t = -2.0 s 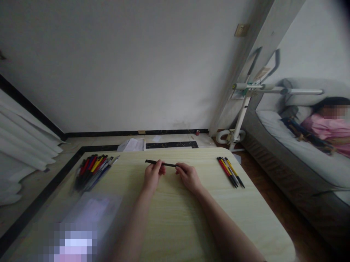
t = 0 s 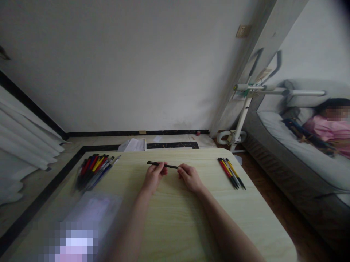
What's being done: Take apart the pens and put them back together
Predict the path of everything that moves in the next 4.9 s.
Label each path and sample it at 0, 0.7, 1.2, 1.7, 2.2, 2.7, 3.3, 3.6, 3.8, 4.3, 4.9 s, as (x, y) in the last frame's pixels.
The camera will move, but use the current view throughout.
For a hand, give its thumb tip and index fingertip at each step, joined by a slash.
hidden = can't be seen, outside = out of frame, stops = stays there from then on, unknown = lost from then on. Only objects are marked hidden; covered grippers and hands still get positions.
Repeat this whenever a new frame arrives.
black pen: (164, 165) (164, 164) (162, 164) (165, 166) (170, 170) (215, 167) (236, 168) (236, 168) (236, 168) (234, 169) (233, 168)
left hand: (163, 165)/(165, 164) (164, 164)/(166, 164) (165, 164)/(165, 163) (165, 165)/(167, 166) (170, 169)/(173, 170) (167, 166)/(171, 164) (166, 164)/(169, 165) stops
right hand: (180, 169)/(180, 176) (180, 168)/(180, 175) (177, 170)/(176, 168) (175, 174)/(175, 172) (178, 179)/(178, 177) (222, 176)/(220, 174) (245, 177)/(243, 177) (245, 177)/(243, 178) (243, 177)/(241, 177) (242, 177)/(242, 178) (236, 175)/(235, 174)

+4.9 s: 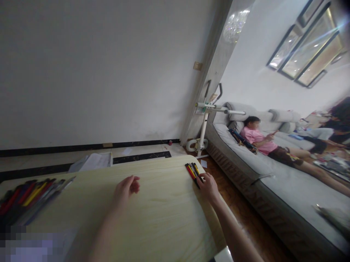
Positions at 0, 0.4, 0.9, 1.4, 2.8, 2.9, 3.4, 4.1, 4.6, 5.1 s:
light gray pen with dark tip: (59, 193) (59, 193) (59, 193) (59, 193) (56, 196) (58, 195) (69, 195) (93, 181) (125, 179) (135, 180)
left hand: (134, 178)/(138, 179) (135, 178)/(138, 180) (134, 179)/(138, 180) (133, 181)/(135, 183) (60, 201)/(59, 203) (62, 200)/(61, 202) (66, 199)/(66, 200) (99, 180)/(101, 178) (126, 179)/(125, 179) (136, 180)/(136, 179)
right hand: (198, 178)/(198, 177) (200, 178)/(199, 177) (196, 180)/(196, 177) (182, 196)/(181, 194) (180, 197)/(179, 195) (180, 198)/(179, 195) (180, 197)/(179, 195) (180, 195)/(179, 195) (170, 189)/(169, 192) (151, 175)/(150, 187)

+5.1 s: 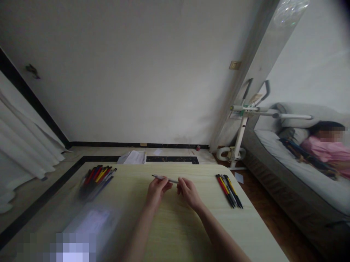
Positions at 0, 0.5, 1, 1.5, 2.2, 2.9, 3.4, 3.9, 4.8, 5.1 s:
left hand: (167, 179)/(167, 179) (167, 181)/(168, 182) (168, 174)/(169, 185) (167, 172)/(167, 183) (168, 173)/(168, 185) (168, 173)/(169, 185) (169, 172)/(169, 186) (168, 173)/(168, 186) (167, 173)/(166, 184) (167, 173)/(166, 183)

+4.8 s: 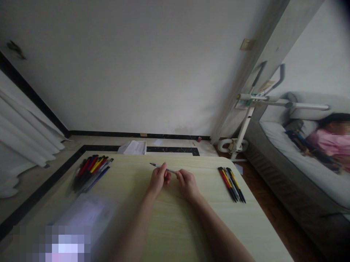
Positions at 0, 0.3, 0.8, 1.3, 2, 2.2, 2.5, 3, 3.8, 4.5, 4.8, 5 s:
right hand: (177, 173)/(178, 181) (176, 174)/(176, 180) (180, 170)/(178, 179) (181, 169)/(179, 180) (180, 170)/(179, 179) (180, 170)/(179, 179) (180, 170)/(178, 179) (180, 171)/(177, 178) (178, 173)/(176, 173) (181, 169)/(177, 176) stops

